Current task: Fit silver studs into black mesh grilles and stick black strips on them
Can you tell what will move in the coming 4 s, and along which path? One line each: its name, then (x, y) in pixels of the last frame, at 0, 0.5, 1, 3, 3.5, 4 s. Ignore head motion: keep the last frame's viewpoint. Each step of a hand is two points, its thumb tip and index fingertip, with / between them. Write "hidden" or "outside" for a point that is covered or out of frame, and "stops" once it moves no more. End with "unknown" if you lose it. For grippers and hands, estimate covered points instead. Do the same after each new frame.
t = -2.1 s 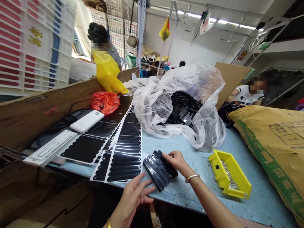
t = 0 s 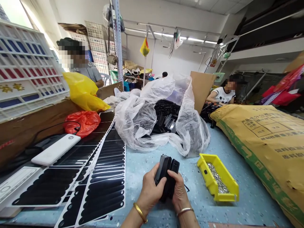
stack of glossy black grilles with strips: (167, 175) (169, 182) (186, 201) hidden hidden hidden
left hand: (165, 179)/(163, 163) (163, 184)/(162, 169) outside outside outside outside
right hand: (168, 169)/(168, 168) (172, 175)/(170, 173) (193, 196)/(185, 184) unknown

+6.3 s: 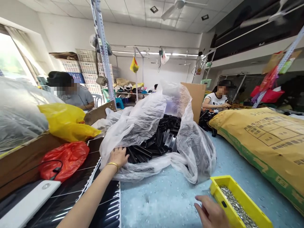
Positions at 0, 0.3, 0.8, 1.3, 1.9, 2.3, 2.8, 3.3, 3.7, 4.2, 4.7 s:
black mesh grille: hidden hidden hidden (151, 161) outside outside outside outside stops
black mesh grille: hidden hidden (137, 152) (166, 193) (168, 200) (168, 200) (168, 200) (168, 197) (168, 221) outside outside
black mesh grille: hidden hidden (143, 149) (173, 187) (177, 193) (177, 193) (177, 193) (175, 188) (174, 186) (165, 217) (173, 222)
left hand: (130, 154)/(128, 149) (129, 165)/(136, 158) (127, 170)/(134, 163) (152, 167)/(150, 165) outside/(147, 223) outside outside outside/(155, 209) outside/(160, 227) (146, 220)/(149, 205) (155, 226)/(156, 211)

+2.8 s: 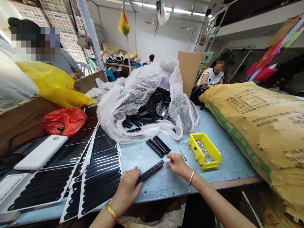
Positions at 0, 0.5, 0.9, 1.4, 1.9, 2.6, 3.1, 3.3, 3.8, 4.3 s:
black mesh grille: (151, 172) (156, 169) (156, 169) (156, 169) (156, 169) (158, 164) (158, 164) (158, 165) (156, 164) (156, 164)
black mesh grille: (155, 148) (154, 146) (153, 157) (154, 162) (154, 162) (158, 160) (158, 160) (158, 161) (156, 159) (156, 159)
black mesh grille: (161, 144) (160, 141) (159, 140) (151, 155) (156, 157) stops
black mesh grille: (134, 130) (134, 130) (134, 130) (134, 130) (134, 130) (134, 130) (134, 130) (133, 132) (151, 131) (157, 149)
left hand: (139, 182)/(144, 174) (141, 162)/(144, 152) (146, 161)/(147, 160) (137, 156)/(139, 150) (144, 158)/(145, 153) (147, 153)/(149, 149) (148, 150)/(150, 154) (147, 151)/(149, 153) (142, 145)/(142, 143) (146, 145)/(149, 145)
right hand: (168, 163)/(164, 159) (159, 153)/(157, 153) (161, 146)/(161, 145) (156, 153)/(152, 153) (166, 150)/(164, 149) (170, 162)/(165, 159) (149, 131)/(146, 131) (138, 134)/(135, 133) (155, 135)/(154, 136) (164, 144)/(163, 150)

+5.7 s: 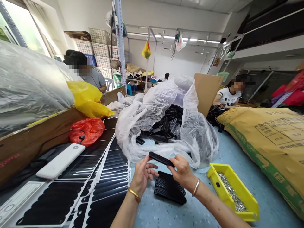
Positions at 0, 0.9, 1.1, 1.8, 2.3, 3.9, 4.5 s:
black mesh grille: (170, 197) (170, 197) (170, 197) (176, 204) stops
black mesh grille: (170, 191) (170, 191) (170, 191) (176, 197) stops
black mesh grille: (170, 186) (170, 186) (170, 186) (175, 190) stops
black mesh grille: (170, 179) (170, 179) (170, 179) (175, 184) stops
black mesh grille: (161, 159) (171, 171) (171, 170) (176, 179) stops
left hand: (149, 154)/(154, 158) (163, 164)/(165, 163) (161, 160)/(163, 161) (164, 171)/(166, 171) (159, 197)/(157, 179) (159, 192)/(156, 181) (160, 178)/(161, 173)
right hand: (169, 164)/(169, 165) (182, 170)/(182, 171) (186, 161)/(184, 165) (189, 172)/(183, 178) (198, 209)/(192, 201) (225, 192)/(224, 193) (227, 189)/(225, 192)

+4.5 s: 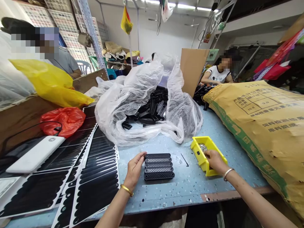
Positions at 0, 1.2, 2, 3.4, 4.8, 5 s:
handful of silver studs: (205, 152) (160, 159) stops
left hand: (144, 156)/(147, 152) (148, 163)/(151, 155) (152, 155)/(156, 153) (155, 153)/(155, 149) stops
right hand: (204, 156)/(202, 159) (163, 157)/(158, 158) (169, 157)/(165, 158) (168, 154)/(170, 155) stops

